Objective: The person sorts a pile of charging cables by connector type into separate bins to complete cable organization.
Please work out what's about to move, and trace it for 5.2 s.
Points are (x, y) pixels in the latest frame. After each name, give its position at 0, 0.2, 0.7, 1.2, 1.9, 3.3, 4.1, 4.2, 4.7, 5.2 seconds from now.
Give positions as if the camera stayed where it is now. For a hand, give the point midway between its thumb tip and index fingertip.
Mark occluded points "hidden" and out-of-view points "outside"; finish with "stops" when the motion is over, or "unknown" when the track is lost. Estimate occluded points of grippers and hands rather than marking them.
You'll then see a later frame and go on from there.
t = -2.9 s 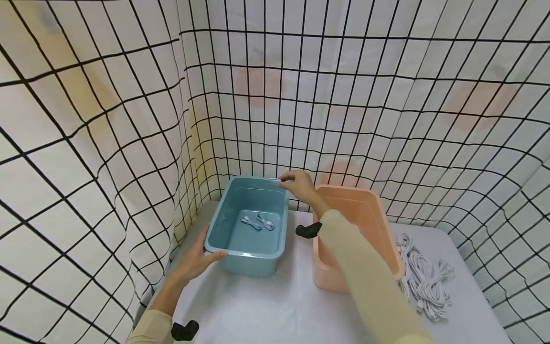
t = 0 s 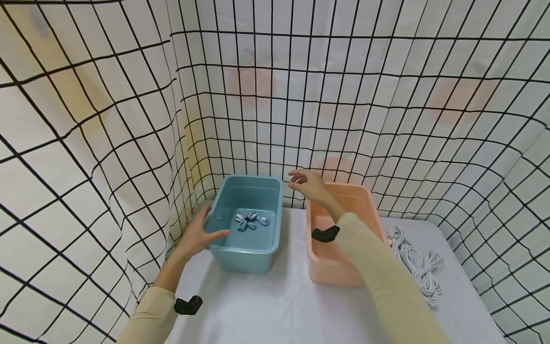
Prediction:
left hand: (225, 216) (226, 214) (233, 212) (243, 211) (260, 210) (297, 216) (313, 226) (315, 228) (325, 238) (323, 241)
right hand: (292, 179) (296, 179) (305, 178) (315, 179) (328, 181) (351, 187) (365, 191) (367, 192) (374, 194) (382, 198)

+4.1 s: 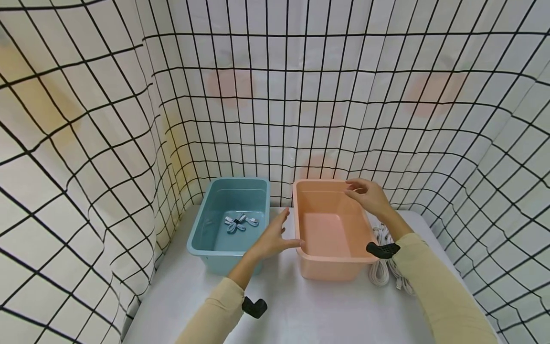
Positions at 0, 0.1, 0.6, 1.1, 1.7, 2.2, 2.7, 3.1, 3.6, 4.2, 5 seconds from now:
thin white bundled cable: (409, 257) (409, 257) (409, 257) (409, 257) (409, 257) (409, 257) (409, 257) (409, 257) (409, 257) (408, 257) (413, 247)
left hand: (300, 223) (302, 225) (311, 235) stops
right hand: (348, 186) (350, 187) (357, 189) (365, 192) (379, 198) (400, 213) (412, 230) (419, 249) (418, 266) (425, 265) (432, 252)

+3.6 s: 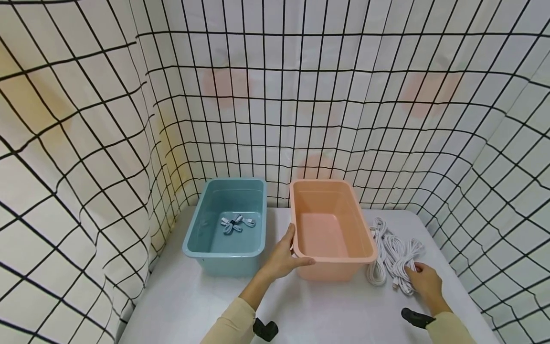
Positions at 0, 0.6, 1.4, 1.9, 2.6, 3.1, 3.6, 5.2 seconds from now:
thin white bundled cable: (406, 258) (409, 258) (413, 247) (413, 235) (403, 216) (390, 203) (374, 198) (324, 198)
right hand: (415, 265) (421, 264) (428, 251) (428, 242) (419, 223) (405, 209) (389, 203) (334, 199)

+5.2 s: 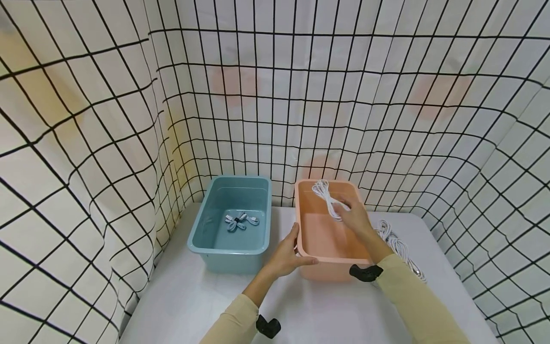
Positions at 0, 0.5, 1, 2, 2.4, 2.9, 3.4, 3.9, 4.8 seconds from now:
thin white bundled cable: (329, 199) (308, 234) stops
right hand: (339, 200) (333, 211) (339, 209) (361, 209) (372, 212) (390, 219) (400, 231) (410, 253) (415, 271)

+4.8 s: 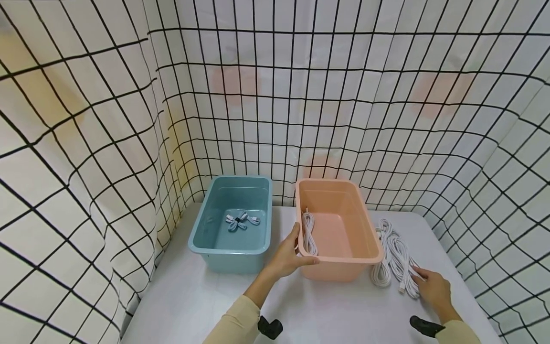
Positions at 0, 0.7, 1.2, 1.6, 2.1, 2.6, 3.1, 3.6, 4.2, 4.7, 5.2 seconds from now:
thick white bundled cable: (404, 265) (407, 259) (412, 253) (413, 244) (410, 229) (399, 220) (389, 213) (376, 207) (361, 204) (340, 206) (330, 239)
right hand: (417, 270) (422, 261) (426, 252) (424, 243) (424, 231) (414, 223) (401, 216) (389, 209) (373, 204) (354, 199) (353, 204)

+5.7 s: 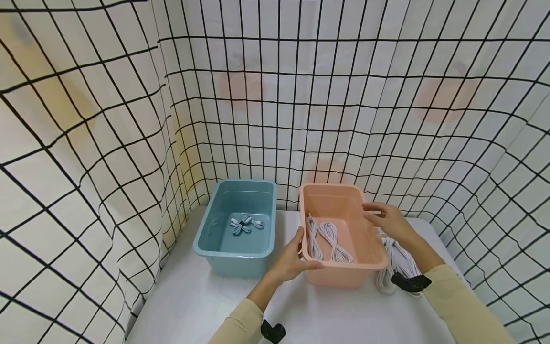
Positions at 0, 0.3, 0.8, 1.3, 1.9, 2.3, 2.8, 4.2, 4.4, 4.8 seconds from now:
white looped cable bundle: (388, 263) (388, 263) (388, 263) (388, 263) (388, 263) (388, 263) (388, 263) (396, 262) (401, 262) (406, 256)
right hand: (365, 208) (374, 208) (385, 209) (395, 215) (405, 233) (403, 249) (398, 262) (409, 266) (415, 263) (421, 256)

